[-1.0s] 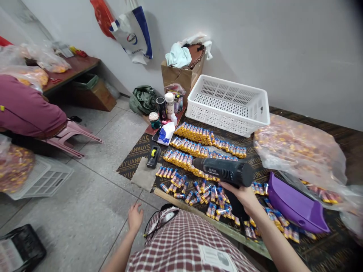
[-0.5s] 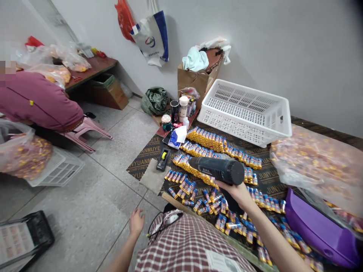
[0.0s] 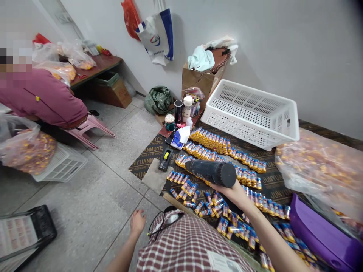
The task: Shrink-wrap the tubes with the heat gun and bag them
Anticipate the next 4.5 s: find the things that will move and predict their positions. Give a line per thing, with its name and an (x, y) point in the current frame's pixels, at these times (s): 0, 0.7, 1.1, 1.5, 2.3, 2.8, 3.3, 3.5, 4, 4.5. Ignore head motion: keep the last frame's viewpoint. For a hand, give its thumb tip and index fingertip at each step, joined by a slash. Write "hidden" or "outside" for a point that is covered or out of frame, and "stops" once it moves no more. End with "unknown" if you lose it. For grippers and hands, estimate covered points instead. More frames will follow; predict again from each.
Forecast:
black heat gun: (214, 173) (214, 145) (201, 147) (241, 160) (209, 138) (221, 141) (252, 154) (269, 162) (312, 184) (334, 203)
left hand: (143, 216)/(143, 212) (145, 218)/(145, 215) (141, 225)/(142, 223) (145, 219)/(145, 217) (141, 226)/(142, 225) (142, 228)/(144, 229) unknown
right hand: (212, 185)/(213, 178) (212, 158)/(211, 152) (202, 158)/(200, 151) (243, 174)/(240, 164) (210, 147)/(210, 142) (222, 150)/(221, 145) (253, 166)/(252, 158) (269, 173)/(267, 167) (310, 195)/(306, 191) (326, 208)/(326, 211)

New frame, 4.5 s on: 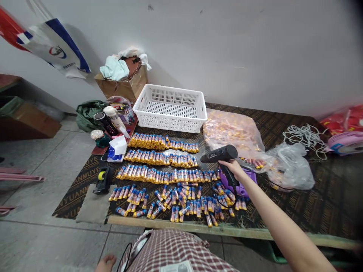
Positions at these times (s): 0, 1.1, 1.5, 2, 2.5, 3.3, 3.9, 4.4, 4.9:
black heat gun: (221, 156) (183, 148) (162, 148) (150, 161) (193, 171) (211, 180) (156, 165) (134, 165) (186, 167)
right hand: (218, 161)/(220, 163) (180, 156)/(184, 157) (160, 156)/(164, 156) (149, 172)/(150, 165) (193, 182)/(193, 174) (206, 190)/(207, 186) (152, 177)/(155, 172) (132, 175)/(135, 170) (181, 177)/(184, 174)

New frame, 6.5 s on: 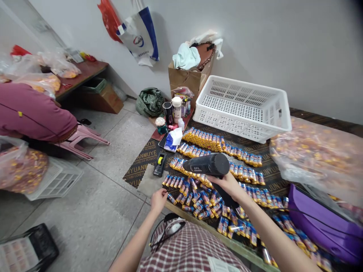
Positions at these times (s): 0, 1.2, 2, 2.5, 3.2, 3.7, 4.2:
black heat gun: (209, 165) (287, 202) (225, 172) (252, 181) (256, 185) (211, 164) (187, 153)
left hand: (166, 193)/(167, 193) (215, 186)/(215, 181) (166, 186)/(169, 184) (189, 167)/(192, 165) (190, 167)/(186, 160) (173, 185)/(174, 180) (154, 196)/(155, 191)
right hand: (207, 176)/(206, 170) (279, 210)/(276, 207) (221, 181)/(220, 175) (246, 189)/(246, 181) (249, 195)/(249, 188) (208, 173)/(208, 168) (186, 163)/(186, 158)

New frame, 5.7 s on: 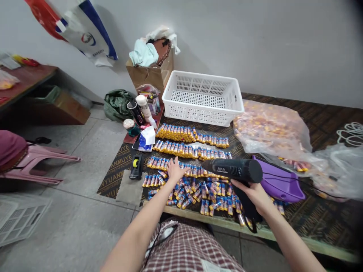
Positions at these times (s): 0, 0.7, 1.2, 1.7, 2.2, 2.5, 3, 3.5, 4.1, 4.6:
black heat gun: (236, 171) (220, 171) (191, 160) (232, 172) (242, 172) (215, 167) (187, 158) (229, 169) (307, 182) outside
left hand: (185, 167)/(177, 158) (184, 194)/(185, 185) (154, 208)/(154, 200) (169, 182)/(172, 179) (191, 178)/(192, 169) (181, 196)/(184, 190) (150, 202)/(152, 197) (154, 194)/(157, 191) (180, 199)/(179, 197) (207, 208)/(204, 204)
right hand: (231, 179)/(231, 176) (218, 181)/(217, 175) (190, 171)/(190, 168) (229, 183)/(227, 176) (237, 182)/(237, 178) (214, 177)/(213, 171) (185, 168)/(186, 165) (227, 179)/(227, 173) unknown

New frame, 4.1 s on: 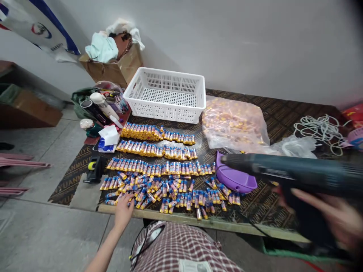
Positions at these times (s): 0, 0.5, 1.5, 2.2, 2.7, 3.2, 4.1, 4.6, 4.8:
black heat gun: (236, 172) (303, 179) (240, 158) (277, 166) (245, 166) (222, 163) (251, 172) (222, 162) (248, 166)
left hand: (133, 199)/(135, 197) (158, 206)/(158, 202) (161, 201)/(161, 200) (203, 167)/(201, 161) (210, 195)/(212, 191) (174, 200)/(177, 196) (183, 169)/(179, 163) (186, 184)/(185, 180) (173, 167)/(171, 163)

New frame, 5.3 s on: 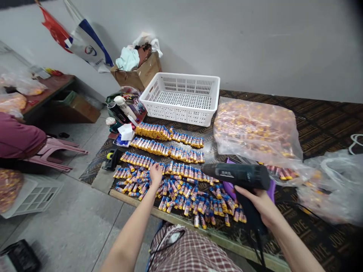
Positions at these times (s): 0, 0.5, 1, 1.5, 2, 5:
black heat gun: (240, 176) (219, 166) (261, 193) (266, 193) (274, 198) (166, 171)
left hand: (159, 166)/(160, 164) (172, 165)/(171, 161) (190, 172)/(187, 164) (201, 183)/(202, 179) (196, 181)/(195, 174) (96, 209)/(107, 221)
right hand: (236, 187)/(236, 187) (214, 177)/(215, 172) (252, 202)/(256, 206) (257, 202)/(261, 206) (265, 208)/(267, 212) (159, 179)/(167, 173)

